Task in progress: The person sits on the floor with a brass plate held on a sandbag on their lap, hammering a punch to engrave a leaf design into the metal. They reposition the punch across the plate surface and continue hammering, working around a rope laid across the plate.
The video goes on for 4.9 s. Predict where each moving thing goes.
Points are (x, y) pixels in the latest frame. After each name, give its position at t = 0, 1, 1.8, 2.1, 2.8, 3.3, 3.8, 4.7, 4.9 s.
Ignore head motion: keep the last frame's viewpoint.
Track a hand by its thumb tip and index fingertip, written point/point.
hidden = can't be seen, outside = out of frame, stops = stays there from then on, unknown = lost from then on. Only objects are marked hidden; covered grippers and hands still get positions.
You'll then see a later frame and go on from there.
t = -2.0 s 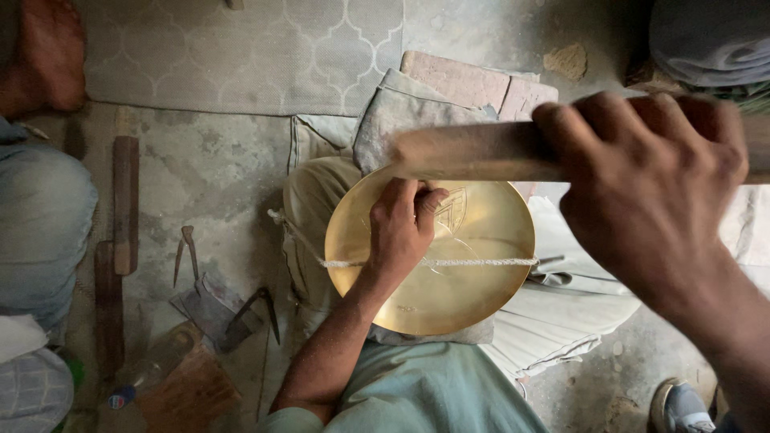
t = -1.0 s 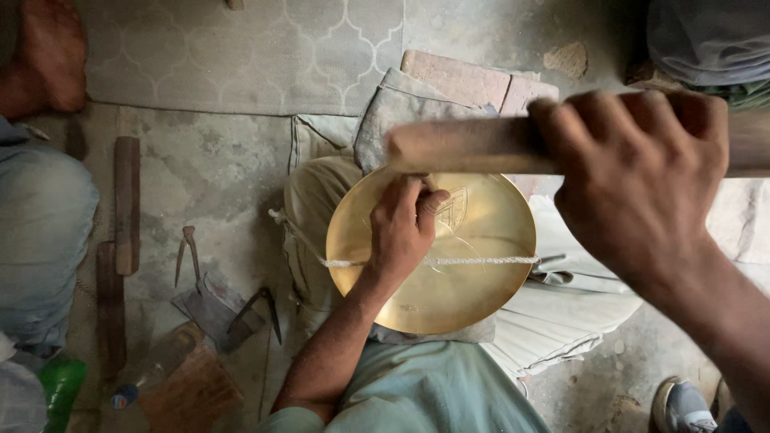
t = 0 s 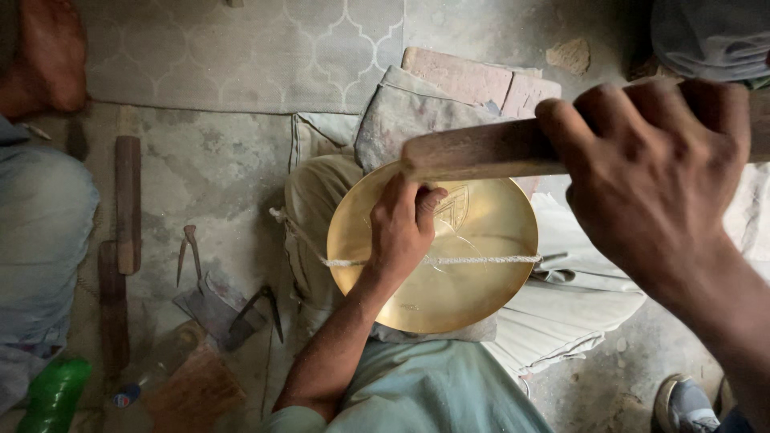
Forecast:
wooden beating stick: (587, 142) (589, 139) (569, 139) (546, 123) (598, 150) (620, 317) (614, 384) (596, 346) (587, 332)
metal engraving punch: (425, 186) (425, 181) (423, 186) (421, 179) (420, 184) (265, 255) (319, 295) (343, 270) (389, 250)
left hand: (444, 188)/(423, 189) (444, 190)/(422, 179) (445, 189)/(425, 187) (442, 189)/(422, 186) (441, 191)/(422, 189) (287, 257)/(267, 240) (334, 301)/(322, 285) (366, 284)/(350, 268) (434, 229)/(423, 208)
right hand: (586, 133)/(561, 106) (583, 138)/(552, 116) (577, 146)/(548, 113) (594, 125)/(562, 115) (604, 149)/(578, 133) (589, 311)/(610, 307) (593, 363)/(603, 357) (573, 331)/(594, 336) (563, 322)/(588, 323)

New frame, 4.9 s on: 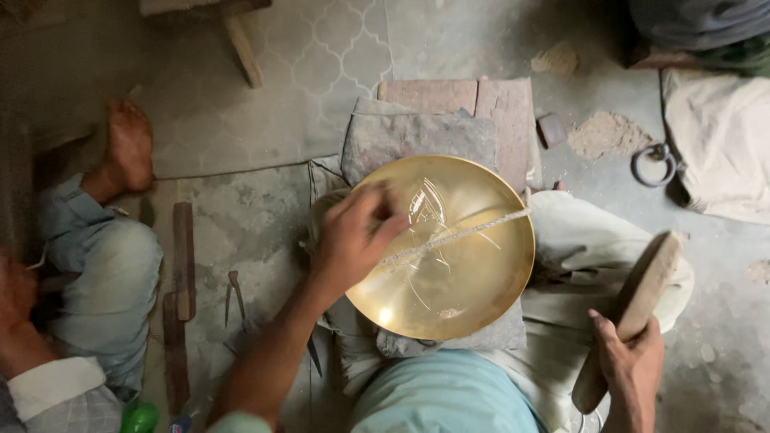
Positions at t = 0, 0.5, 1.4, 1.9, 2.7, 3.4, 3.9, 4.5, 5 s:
wooden beating stick: (628, 322) (621, 259) (588, 253) (603, 232) (618, 232) (652, 239) (611, 234) (630, 222) (596, 229)
metal engraving punch: (375, 247) (475, 186) (471, 186) (478, 189) stops
left hand: (406, 217)/(392, 199) (466, 204)/(482, 172) (468, 203)/(485, 177) (458, 199)/(484, 181) (465, 207)/(485, 184) (464, 208)/(480, 183) stops
right hand: (595, 314)/(629, 313) (586, 289)/(630, 252) (582, 286)/(606, 242) (586, 271)/(619, 227) (596, 265)/(627, 224) (591, 267)/(637, 232) (590, 266)/(617, 221) (591, 254)/(618, 213) (580, 263)/(607, 218)

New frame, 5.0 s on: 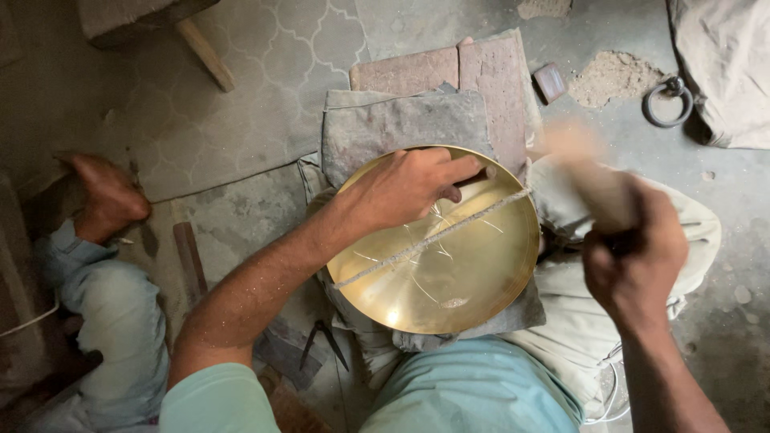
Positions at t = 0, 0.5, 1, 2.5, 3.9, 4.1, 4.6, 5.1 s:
wooden beating stick: (608, 198) (592, 204) (583, 203) (637, 173) (665, 139) (590, 183) (591, 189) (605, 152)
metal engraving punch: (472, 178) (468, 180) (468, 181) (461, 171) (455, 169) stops
left hand: (458, 196)/(471, 170) (453, 195)/(465, 172) (454, 193)/(466, 172) (451, 194)/(462, 162) (438, 187)/(455, 157) stops
right hand: (594, 236)/(618, 186) (601, 226)/(600, 180) (592, 224)/(612, 180) (598, 211)/(615, 173) (589, 205)/(625, 165) (594, 212)/(601, 164) (604, 210)/(606, 156) (589, 206)/(618, 160)

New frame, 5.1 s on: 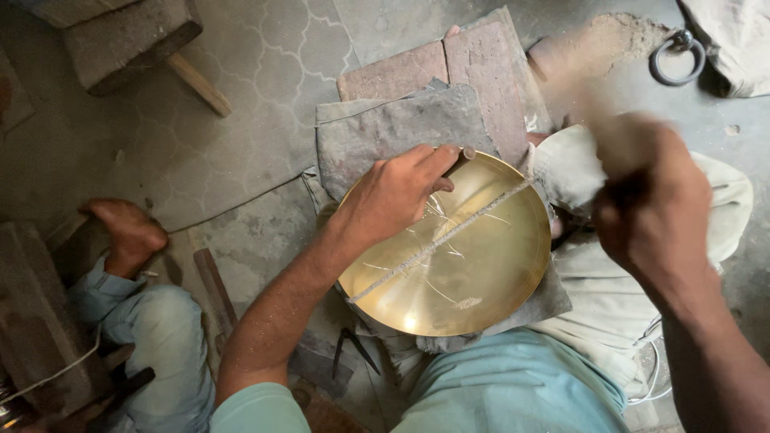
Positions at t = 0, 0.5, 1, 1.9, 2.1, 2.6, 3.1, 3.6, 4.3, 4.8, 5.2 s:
wooden beating stick: (614, 126) (670, 100) (643, 113) (612, 135) (666, 99) (601, 133) (591, 156) (588, 162) (610, 128) (591, 148) (629, 107)
metal engraving punch: (456, 164) (455, 164) (455, 164) (455, 166) (456, 165) (454, 164) (451, 165) (447, 166) (442, 163) stops
left hand: (440, 183)/(452, 154) (443, 183)/(453, 152) (440, 184)/(453, 151) (441, 185)/(453, 156) (440, 183)/(454, 156) (441, 183)/(450, 158) (437, 182)/(446, 158) (434, 182)/(443, 158) (434, 183)/(439, 153) (435, 186)/(438, 156) (432, 183)/(434, 151)
right hand: (604, 185)/(629, 134) (603, 183)/(629, 135) (604, 175)/(627, 123) (597, 182)/(621, 139) (605, 172)/(637, 125) (614, 182)/(619, 135) (609, 172)/(606, 131) (610, 174)/(588, 137) (611, 172)/(616, 133) (606, 151)/(598, 121) (598, 152)/(611, 111)

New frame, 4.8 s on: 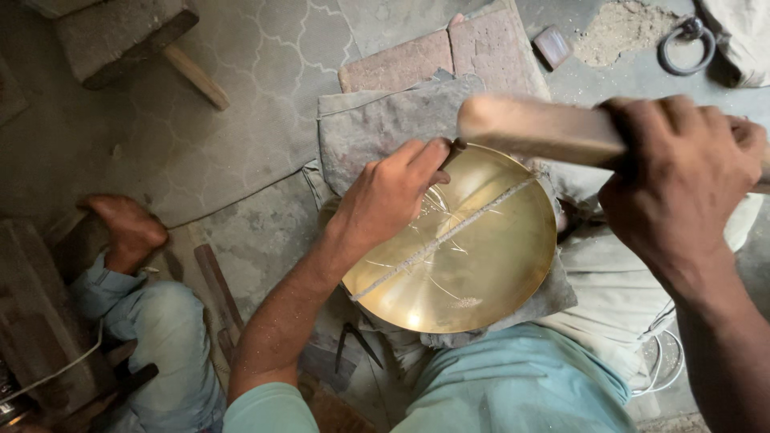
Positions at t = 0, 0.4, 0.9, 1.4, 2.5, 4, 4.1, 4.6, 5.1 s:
wooden beating stick: (608, 140) (650, 96) (606, 127) (609, 126) (613, 102) (724, 250) (721, 246) (732, 181) (618, 60)
metal engraving punch: (450, 155) (444, 154) (441, 153) (441, 154) (440, 155) (371, 310) (371, 291) (410, 153) (429, 145)
left hand: (442, 180)/(446, 149) (439, 177)/(441, 143) (436, 175)/(437, 148) (434, 175)/(441, 143) (429, 174)/(436, 142) (388, 315)/(373, 293) (372, 293)/(367, 271) (430, 166)/(404, 156) (434, 167)/(421, 137)
right hand: (624, 143)/(616, 110) (615, 143)/(631, 100) (615, 140)/(619, 106) (617, 139)/(622, 89) (632, 132)/(653, 84) (677, 252)/(709, 233) (674, 252)/(707, 234) (669, 228)/(699, 199) (621, 141)/(652, 73)

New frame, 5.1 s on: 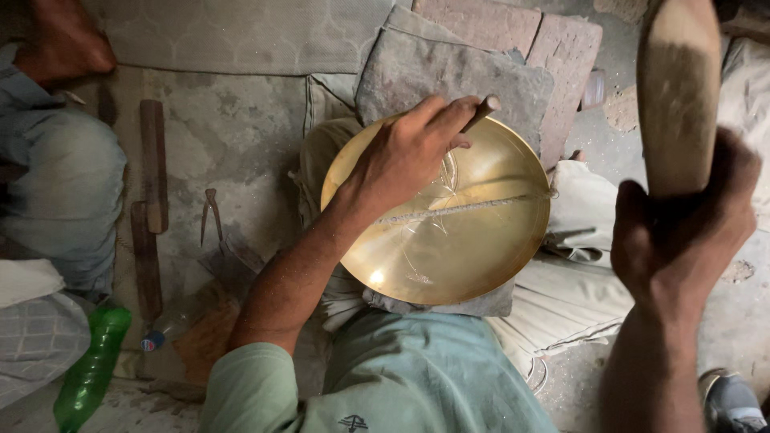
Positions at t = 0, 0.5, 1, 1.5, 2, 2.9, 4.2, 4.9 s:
wooden beating stick: (679, 126) (613, 136) (704, 126) (615, 112) (716, 99) (711, 87) (614, 61) (631, 47)
metal engraving punch: (476, 115) (471, 114) (469, 117) (461, 116) (459, 115) (452, 112) (442, 105) (442, 108)
left hand: (467, 140)/(476, 103) (465, 142)/(471, 110) (465, 141)/(466, 107) (463, 137)/(460, 104) (459, 135)/(457, 108) (451, 133)/(449, 103) (452, 130)/(436, 99) (448, 129)/(437, 103)
right hand: (636, 197)/(698, 152) (665, 171)/(657, 122) (646, 164)/(665, 139) (663, 127)/(656, 78) (647, 131)/(719, 78) (640, 124)/(663, 78) (640, 117)/(652, 41) (662, 110)/(620, 48)

